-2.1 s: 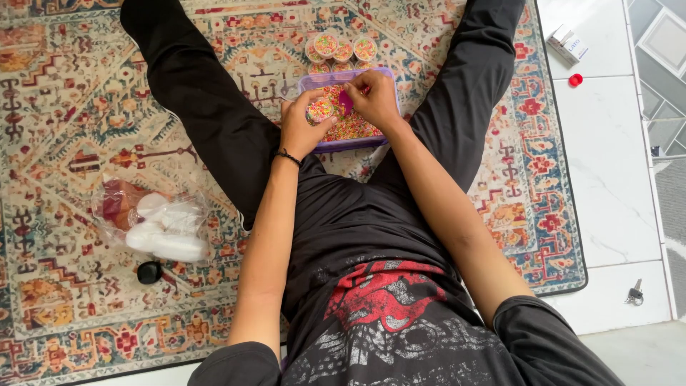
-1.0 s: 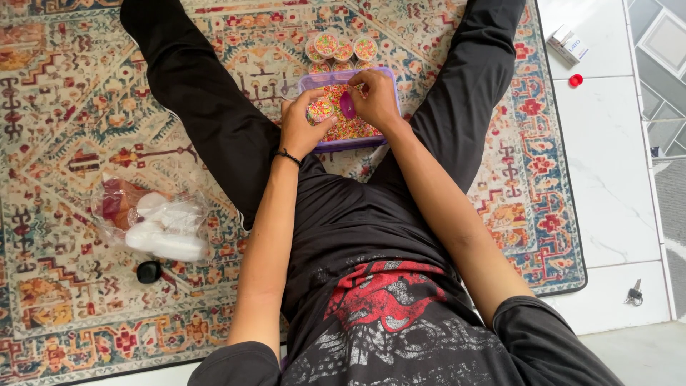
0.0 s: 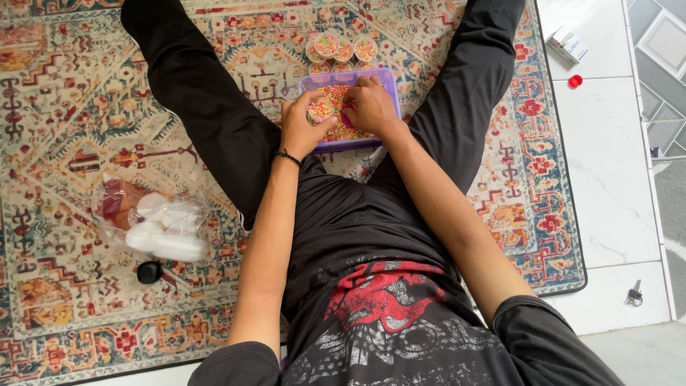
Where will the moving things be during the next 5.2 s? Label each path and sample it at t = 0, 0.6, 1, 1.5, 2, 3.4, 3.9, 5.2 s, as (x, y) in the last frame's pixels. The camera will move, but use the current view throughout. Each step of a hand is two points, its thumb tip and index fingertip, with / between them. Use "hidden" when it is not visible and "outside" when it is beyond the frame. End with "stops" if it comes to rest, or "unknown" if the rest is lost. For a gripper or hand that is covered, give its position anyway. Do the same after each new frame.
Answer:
magenta plastic spoon: (347, 114) (347, 99) (350, 100) (345, 110) (348, 95) (349, 95) (341, 84) (339, 85)
right hand: (346, 111)/(348, 105) (354, 86)/(355, 84) (353, 99)/(353, 84) (350, 107)/(350, 95) (354, 91)/(352, 87) (359, 86)/(357, 92) (350, 75)/(354, 82) (348, 78)/(351, 85)

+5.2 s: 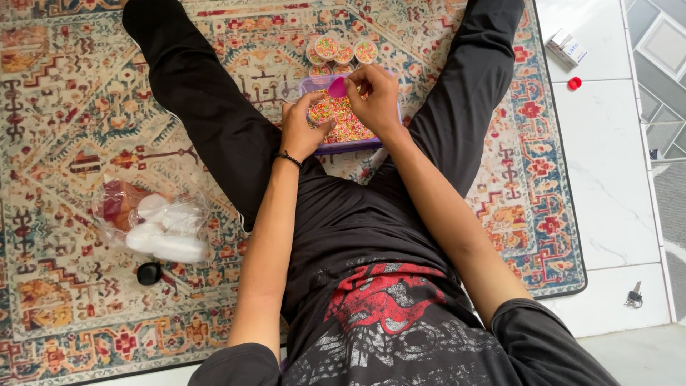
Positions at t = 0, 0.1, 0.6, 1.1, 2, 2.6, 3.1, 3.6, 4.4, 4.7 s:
small clear lidded cup of sprinkles: (319, 113) (319, 112) (313, 105) (311, 106) (315, 111) (315, 110) (314, 111) (316, 110) (315, 111) (305, 103)
magenta plastic spoon: (339, 87) (344, 90) (349, 94) (348, 95) (344, 88) (347, 94) (343, 86) (347, 102) (341, 85) (347, 88)
left hand: (334, 121)/(325, 97) (333, 122)/(325, 97) (329, 113)/(319, 90) (325, 119)/(314, 89) (331, 120)/(322, 96) (330, 119)/(322, 95) (331, 118)/(322, 95) (331, 123)/(321, 93) (331, 119)/(322, 96) (322, 108)/(310, 84)
right hand: (349, 80)/(351, 87) (352, 80)/(356, 87) (355, 85)/(358, 90) (352, 89)/(353, 89) (353, 79)/(356, 85) (354, 83)/(358, 91) (352, 77)/(355, 83) (351, 94)/(351, 94) (351, 76)/(355, 83) (356, 77)/(359, 83)

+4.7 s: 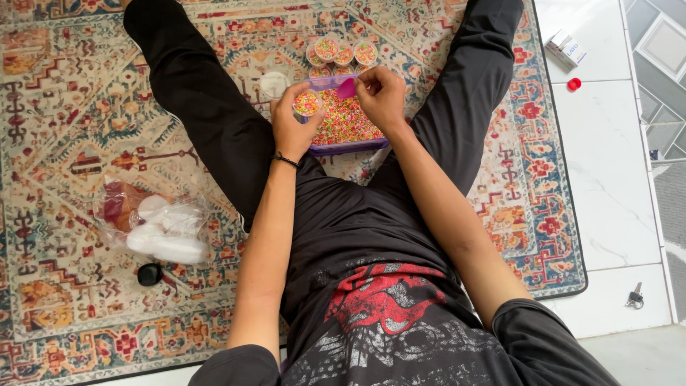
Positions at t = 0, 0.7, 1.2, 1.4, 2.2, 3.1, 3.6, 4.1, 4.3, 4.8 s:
small clear lidded cup of sprinkles: (305, 105) (307, 108) (313, 110) (313, 110) (314, 110) (314, 111) (313, 110) (308, 104) (312, 101) (320, 113)
magenta plastic spoon: (347, 89) (345, 104) (340, 86) (339, 87) (345, 96) (342, 108) (344, 87) (377, 64) (372, 69) (363, 99)
purple tub of sprinkles: (348, 114) (348, 114) (348, 114) (348, 114) (348, 114) (348, 114) (348, 114) (352, 113) (350, 115) (351, 130)
left hand: (322, 110)/(310, 85) (324, 118)/(311, 91) (328, 117)/(318, 95) (328, 117)/(318, 94) (329, 122)/(317, 95) (328, 118)/(319, 95) (329, 117)/(319, 95) (325, 106)/(312, 84) (329, 110)/(315, 83) (340, 126)/(331, 98)
right hand: (356, 79)/(359, 85) (349, 95)/(350, 93) (350, 76)/(352, 85) (349, 81)/(351, 87) (352, 89)/(353, 87) (347, 99)/(348, 103) (354, 77)/(356, 82) (392, 59)/(392, 65) (386, 65)/(386, 69) (372, 91)/(374, 92)

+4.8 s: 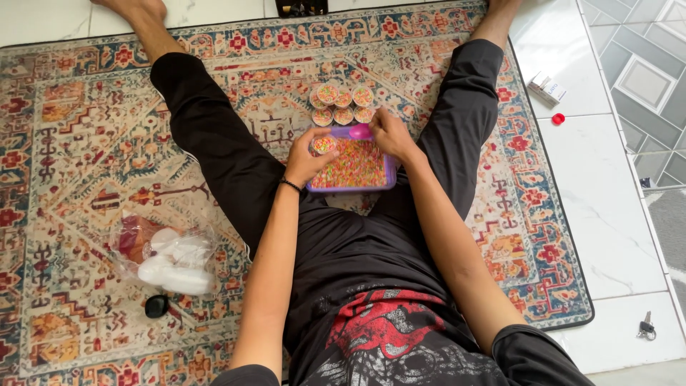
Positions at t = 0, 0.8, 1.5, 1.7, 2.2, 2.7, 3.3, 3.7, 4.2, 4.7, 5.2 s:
magenta plastic spoon: (361, 132) (362, 113) (341, 150) (345, 136) (342, 127) (341, 154) (343, 142) (334, 131) (338, 147) (343, 134) (343, 126)
right hand: (370, 125)/(372, 126) (373, 109)/(374, 111) (344, 144)/(348, 143) (351, 131)/(354, 130) (352, 123)/(354, 123) (344, 147)/(349, 146) (349, 135)/(351, 136) (343, 128)/(345, 126) (342, 142)/(347, 143) (351, 128)/(354, 128) (353, 121)/(355, 121)

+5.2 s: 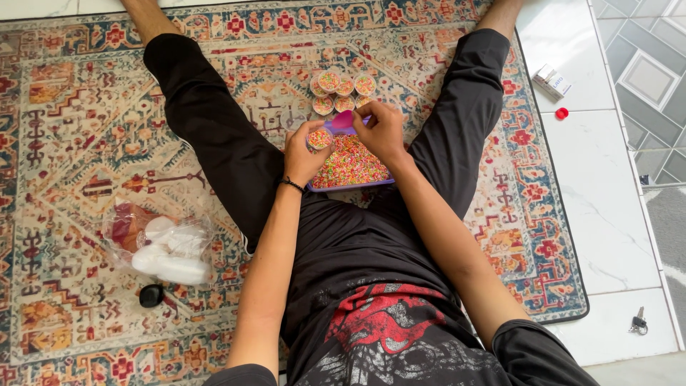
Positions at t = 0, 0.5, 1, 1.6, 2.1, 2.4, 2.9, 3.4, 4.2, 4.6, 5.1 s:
magenta plastic spoon: (344, 120) (342, 132) (339, 143) (345, 133) (339, 122) (345, 118) (339, 154) (344, 134) (344, 120) (341, 148) (342, 135)
left hand: (334, 148)/(324, 124) (332, 142)/(320, 116) (332, 139)/(320, 114) (327, 142)/(315, 117) (333, 149)/(323, 123) (327, 141)/(319, 117) (333, 145)/(319, 118) (333, 146)/(321, 120) (334, 145)/(322, 121) (328, 137)/(313, 112) (326, 138)/(312, 115)
right hand: (354, 115)/(357, 115) (350, 127)/(352, 126) (342, 138)/(349, 138) (350, 129)/(353, 128) (345, 119)/(349, 120) (354, 113)/(358, 116) (340, 147)/(348, 145) (350, 129)/(352, 129) (354, 117)/(358, 117) (344, 141)/(352, 140) (347, 130)/(350, 130)

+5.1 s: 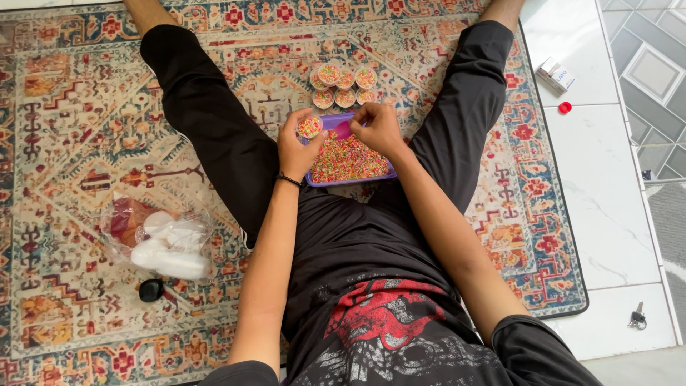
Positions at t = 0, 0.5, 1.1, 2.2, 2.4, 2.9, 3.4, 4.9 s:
small clear lidded cup of sprinkles: (310, 128) (322, 135) (317, 130) (318, 131) (315, 129) (321, 135) (320, 133) (317, 130)
magenta plastic spoon: (343, 130) (339, 117) (343, 125) (345, 121) (347, 117) (345, 113) (347, 118) (344, 126)
left hand: (326, 132)/(312, 109) (336, 146)/(326, 120) (331, 140)/(320, 115) (334, 140)/(323, 116) (333, 138)/(320, 113) (337, 147)/(327, 121) (335, 144)/(324, 117) (333, 140)/(321, 114)
right hand: (348, 125)/(351, 124) (349, 113)/(352, 112) (351, 119)/(355, 118) (355, 115)/(358, 115) (359, 112)/(362, 112) (359, 109)/(361, 109) (356, 113)/(361, 113) (352, 121)/(354, 122)

